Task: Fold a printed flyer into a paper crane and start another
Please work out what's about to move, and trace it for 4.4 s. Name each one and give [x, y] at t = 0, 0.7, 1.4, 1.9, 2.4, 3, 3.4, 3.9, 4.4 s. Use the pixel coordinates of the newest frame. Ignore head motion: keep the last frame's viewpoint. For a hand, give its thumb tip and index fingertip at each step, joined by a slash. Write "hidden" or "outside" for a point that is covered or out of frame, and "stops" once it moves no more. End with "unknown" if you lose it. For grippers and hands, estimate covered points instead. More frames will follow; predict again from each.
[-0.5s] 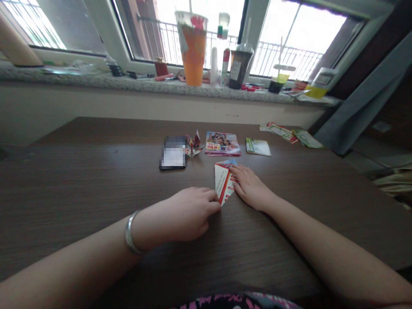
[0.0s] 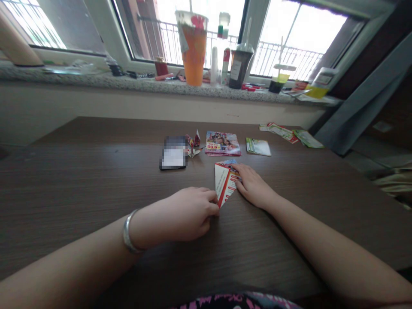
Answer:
partly folded printed flyer: [225, 180] [225, 180] [222, 190] [223, 190] [221, 188] [222, 189] [221, 189] [222, 189] [221, 185]
left hand: [210, 219]/[218, 221] [212, 215]/[215, 220] [219, 207]/[224, 182] [219, 205]/[223, 181] [217, 198]/[222, 179] [219, 195]/[223, 176] [218, 194]/[221, 174] [216, 187]/[218, 166] [212, 181]/[220, 178]
right hand: [236, 180]/[230, 166] [241, 175]/[234, 163] [234, 183]/[222, 176] [231, 185]/[224, 169] [229, 190]/[223, 168] [240, 173]/[230, 173] [242, 186]/[230, 184] [233, 197]/[223, 183] [233, 192]/[223, 178]

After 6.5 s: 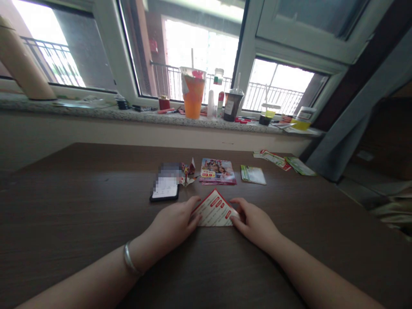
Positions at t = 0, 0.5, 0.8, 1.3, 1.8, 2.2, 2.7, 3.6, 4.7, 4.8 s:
partly folded printed flyer: [215, 212] [214, 213] [215, 213] [213, 213] [214, 213] [210, 220] [208, 225] [205, 218] stops
left hand: [199, 215]/[201, 204] [195, 216]/[200, 210] [192, 215]/[198, 208] [200, 220]/[204, 198] [202, 223]/[209, 215] [203, 240]/[213, 231] [202, 251]/[217, 231] [212, 249]/[206, 246] [205, 236]/[197, 239] [205, 235]/[197, 238]
right hand: [233, 217]/[230, 203] [234, 219]/[227, 209] [237, 220]/[227, 210] [234, 222]/[227, 202] [233, 226]/[230, 223] [232, 230]/[228, 233] [224, 249]/[218, 246] [223, 245]/[219, 245] [224, 240]/[219, 242] [223, 240]/[219, 241]

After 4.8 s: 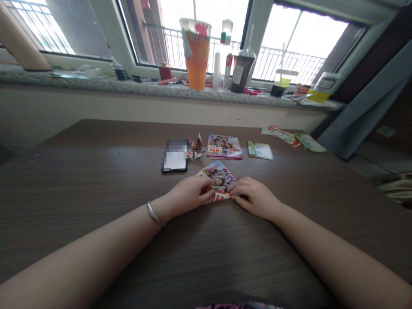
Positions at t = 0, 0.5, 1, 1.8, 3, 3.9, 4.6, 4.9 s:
left hand: [215, 193]/[208, 196] [211, 189]/[205, 192] [208, 187]/[204, 190] [213, 189]/[214, 189] [208, 192]/[214, 187] [217, 202]/[221, 187] [217, 200]/[222, 187] [219, 204]/[224, 189]
right hand: [233, 197]/[229, 199] [234, 194]/[226, 189] [232, 195]/[223, 193] [234, 191]/[225, 189] [235, 189]/[228, 188] [234, 190]/[230, 191] stops

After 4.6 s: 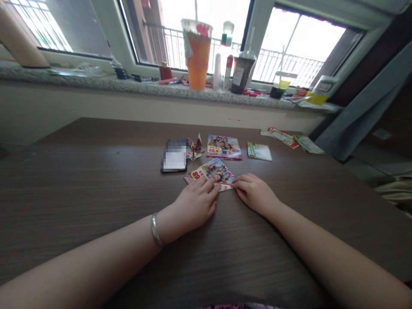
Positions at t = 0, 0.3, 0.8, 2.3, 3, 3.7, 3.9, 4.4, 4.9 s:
left hand: [217, 201]/[222, 188] [219, 204]/[225, 190] [217, 203]/[225, 190] [214, 204]/[224, 191] [217, 204]/[226, 190] [218, 202]/[223, 194] [214, 200]/[221, 194] [204, 197]/[217, 193] [199, 198]/[206, 200]
right hand: [235, 188]/[232, 190] [236, 189]/[232, 190] [237, 190]/[234, 189] [249, 189]/[245, 190] [234, 196]/[228, 195] stops

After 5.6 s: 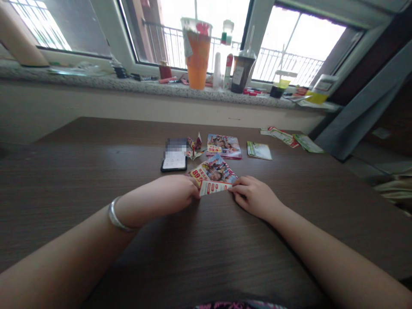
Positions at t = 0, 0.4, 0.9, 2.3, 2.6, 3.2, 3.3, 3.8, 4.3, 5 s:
partly folded printed flyer: [214, 175] [215, 174] [220, 177] [224, 178] [224, 178] [222, 177] [222, 177] [223, 177] stops
left hand: [190, 196]/[201, 204] [196, 195]/[200, 203] [219, 211]/[228, 203] [217, 205]/[231, 206] [216, 204]/[229, 207] [215, 203]/[221, 209] [216, 203]/[221, 208] [215, 203]/[220, 209] [218, 204]/[224, 199] [215, 206]/[223, 202]
right hand: [234, 194]/[229, 194] [237, 192]/[234, 194] [234, 189]/[234, 168] [243, 178]/[243, 161] [245, 176]/[245, 172] [247, 178]/[247, 174] [247, 178]/[247, 174] [251, 175]/[248, 173] [252, 171]/[247, 172] [240, 181]/[233, 174]

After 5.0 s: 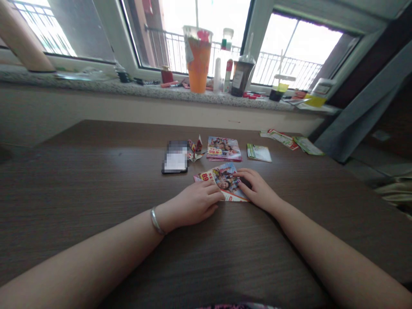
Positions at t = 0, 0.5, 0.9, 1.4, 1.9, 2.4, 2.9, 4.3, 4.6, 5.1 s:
partly folded printed flyer: [224, 183] [226, 189] [224, 190] [223, 189] [224, 187] [224, 185] [226, 180] [234, 184] stops
left hand: [216, 207]/[223, 203] [218, 202]/[220, 204] [216, 197]/[217, 197] [211, 190]/[216, 185] [219, 208]/[218, 182] [218, 202]/[219, 184] [216, 193]/[216, 188] [218, 210]/[226, 186] [218, 214]/[230, 187] [219, 218]/[230, 191]
right hand: [239, 184]/[232, 177] [240, 184]/[233, 177] [235, 196]/[227, 190] [234, 204]/[225, 188] [234, 204]/[225, 187] [235, 202]/[225, 188] [236, 199]/[227, 188] [238, 185]/[235, 184] [240, 184]/[237, 182] [243, 185]/[243, 185]

